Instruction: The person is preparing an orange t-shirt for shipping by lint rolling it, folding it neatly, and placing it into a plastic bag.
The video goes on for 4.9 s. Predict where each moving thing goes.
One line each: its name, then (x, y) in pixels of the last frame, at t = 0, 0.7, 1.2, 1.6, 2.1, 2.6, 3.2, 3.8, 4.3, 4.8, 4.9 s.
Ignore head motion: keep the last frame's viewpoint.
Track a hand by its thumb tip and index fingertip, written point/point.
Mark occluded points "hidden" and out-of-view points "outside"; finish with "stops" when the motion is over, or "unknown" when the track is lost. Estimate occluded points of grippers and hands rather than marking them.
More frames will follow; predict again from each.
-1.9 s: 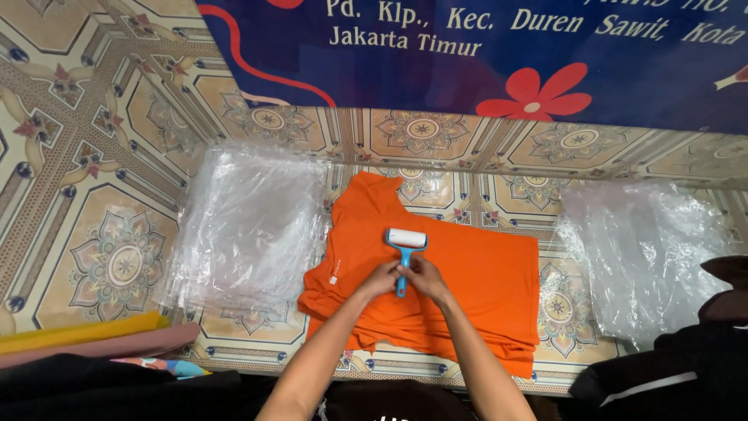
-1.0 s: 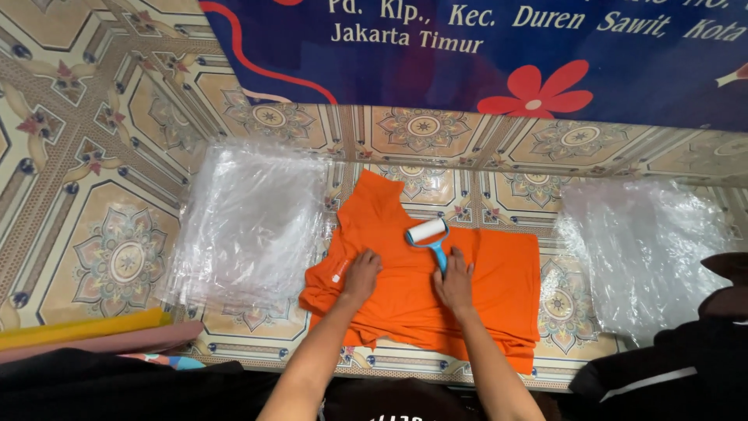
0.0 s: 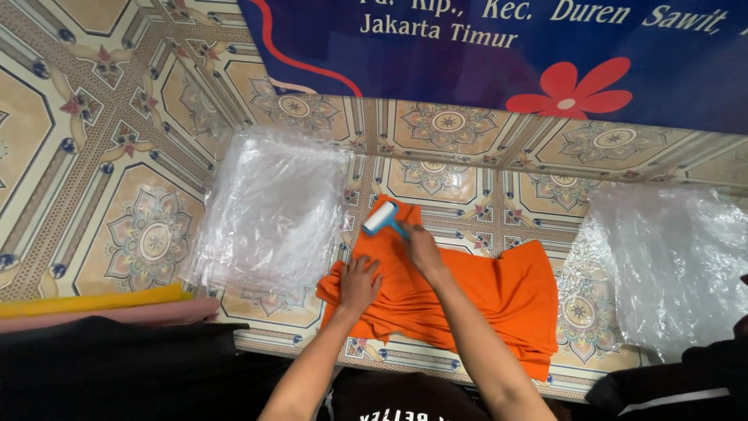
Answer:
orange t-shirt: (430, 292) (434, 292) (441, 291) (448, 286) (437, 279) (439, 281) (437, 272) (449, 267) (448, 274) (442, 277) (442, 277)
blue-handled lint roller: (388, 221) (387, 221) (505, 251) (490, 262) (547, 256) (582, 273) (582, 273) (582, 273) (582, 272) (531, 245) (518, 242)
left hand: (382, 273)/(379, 262) (379, 269)/(378, 264) (397, 277)/(390, 255) (446, 304)/(437, 273) (409, 262)/(394, 233) (389, 232)/(396, 223) (387, 208)/(382, 190) (388, 193)/(385, 186) (379, 247)/(382, 229) (414, 264)/(417, 245) (422, 267)/(425, 244)
right hand: (404, 240)/(395, 223) (415, 237)/(398, 221) (536, 266)/(528, 249) (498, 294)/(508, 279) (543, 284)/(554, 266) (504, 264)/(505, 243) (500, 229)/(500, 219) (545, 225)/(545, 217) (560, 293)/(596, 283) (549, 271)/(554, 255) (529, 265)/(534, 246)

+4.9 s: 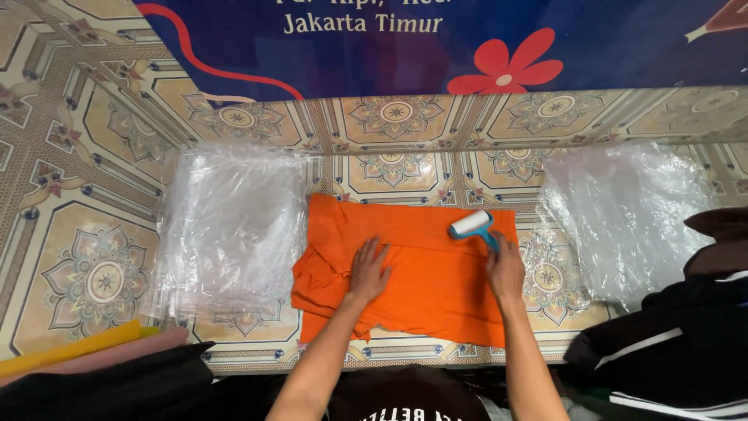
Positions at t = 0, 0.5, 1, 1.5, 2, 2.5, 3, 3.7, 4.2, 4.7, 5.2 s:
blue-handled lint roller: (478, 230) (501, 217) (505, 229) (472, 232) (434, 232) (432, 239) (475, 232) (439, 240) (397, 236) (399, 237) (383, 248)
left hand: (389, 268)/(389, 245) (393, 275)/(389, 245) (393, 276)/(389, 249) (391, 277)/(387, 250) (375, 275)/(376, 250) (342, 283)/(342, 260) (338, 265)/(337, 251) (304, 273)/(301, 261) (349, 277)/(347, 269) (340, 248)/(345, 234) (328, 219)/(329, 219)
right hand: (491, 252)/(493, 233) (500, 238)/(504, 223) (510, 248)/(511, 231) (489, 242)/(479, 226) (450, 239)/(439, 225) (461, 268)/(447, 241) (506, 262)/(494, 234) (471, 260)/(455, 239) (427, 255)/(410, 237) (427, 255)/(409, 234) (413, 255)/(391, 245)

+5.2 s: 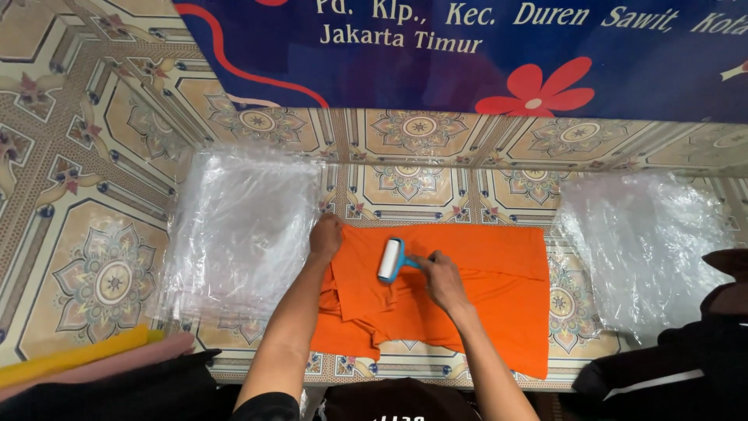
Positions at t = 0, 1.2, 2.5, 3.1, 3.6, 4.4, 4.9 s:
orange t-shirt: (428, 289) (439, 291) (439, 291) (439, 291) (441, 289) (432, 255) (431, 263)
blue-handled lint roller: (399, 261) (360, 274) (422, 262) (433, 266) (486, 258) (517, 262) (541, 294)
left hand: (341, 227)/(342, 228) (360, 274)/(362, 277) (412, 271)/(413, 275) (390, 277)/(387, 261) (400, 270)/(392, 250) (405, 287)/(406, 264) (390, 322)/(390, 315)
right hand: (430, 271)/(409, 259) (381, 305)/(377, 288) (425, 305)/(427, 290) (422, 286)/(427, 286) (488, 281)/(493, 278) (515, 277)/(526, 273) (535, 316)/(545, 315)

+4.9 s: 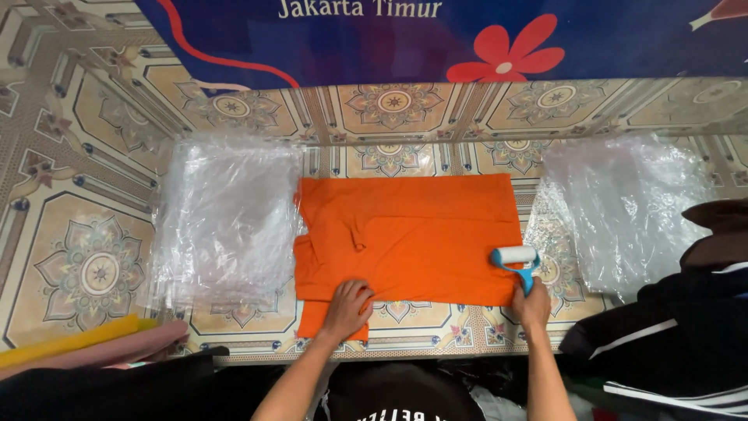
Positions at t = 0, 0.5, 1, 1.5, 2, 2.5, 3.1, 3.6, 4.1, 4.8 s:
orange t-shirt: (409, 241) (408, 242) (406, 223) (404, 224) (405, 225) (407, 230) (407, 230) (407, 230) (407, 230) (405, 236)
blue-handled lint roller: (520, 264) (531, 259) (503, 235) (508, 237) (488, 225) (494, 213) (515, 227) (491, 211) (440, 233) (381, 248)
left hand: (372, 301)/(372, 294) (352, 278)/(358, 267) (380, 258)/(379, 241) (364, 259)/(361, 244) (383, 248)/(382, 226) (384, 259)/(385, 241) (384, 270)/(386, 252) (375, 262)/(381, 251) (370, 268)/(372, 250) (320, 260)/(315, 243)
right hand: (515, 287)/(526, 284) (524, 273)/(529, 275) (493, 243)/(496, 244) (502, 228)/(494, 232) (483, 215)/(481, 215) (485, 212)/(480, 211) (509, 247)/(516, 239) (504, 227)/(504, 214) (459, 243)/(452, 229) (408, 250)/(394, 240)

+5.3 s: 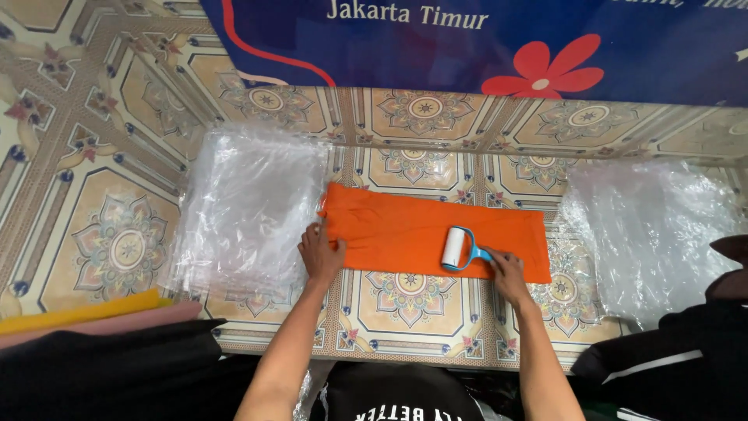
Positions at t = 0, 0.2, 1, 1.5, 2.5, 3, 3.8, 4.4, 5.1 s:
orange t-shirt: (432, 235) (436, 231) (434, 227) (434, 235) (434, 235) (434, 235) (437, 234) (406, 232) (405, 231)
blue-handled lint roller: (465, 250) (459, 246) (384, 239) (345, 234) (381, 216) (386, 222) (470, 299) (470, 299) (484, 258)
left hand: (340, 239)/(328, 220) (351, 217)/(353, 203) (364, 207)/(369, 198) (379, 280)/(386, 274) (366, 277)/(371, 264) (368, 278)/(373, 263) (409, 273)/(413, 251) (424, 257)/(421, 250) (422, 265)/(425, 257)
right hand: (492, 261)/(481, 248) (483, 256)/(474, 246) (410, 256)/(395, 239) (364, 242)/(356, 229) (394, 214)/(393, 209) (418, 233)/(404, 221) (530, 272)/(536, 265) (469, 287)/(456, 256) (511, 270)/(499, 257)

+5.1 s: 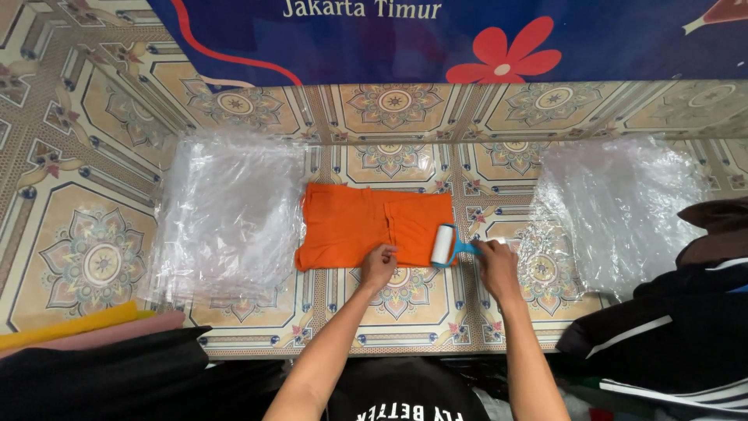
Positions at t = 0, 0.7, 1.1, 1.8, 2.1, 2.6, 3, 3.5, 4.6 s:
orange t-shirt: (376, 227) (376, 227) (376, 227) (376, 227) (376, 227) (376, 227) (376, 227) (376, 229) (417, 228)
blue-handled lint roller: (453, 247) (418, 215) (431, 210) (434, 235) (455, 247) (436, 239) (496, 243) stops
left hand: (396, 260)/(399, 252) (395, 261)/(395, 243) (399, 267)/(402, 251) (391, 262)/(395, 258) (388, 265)/(392, 252) (386, 265)/(392, 255) (371, 265)/(372, 256) (329, 243)/(297, 264) (403, 259)/(408, 247)
right hand: (481, 255)/(469, 244) (440, 235)/(435, 220) (446, 225)/(443, 214) (461, 240)/(451, 229) (481, 259)/(475, 241) (456, 259)/(456, 245) (496, 269)/(512, 258) (396, 273)/(400, 245) (422, 259)/(432, 263)

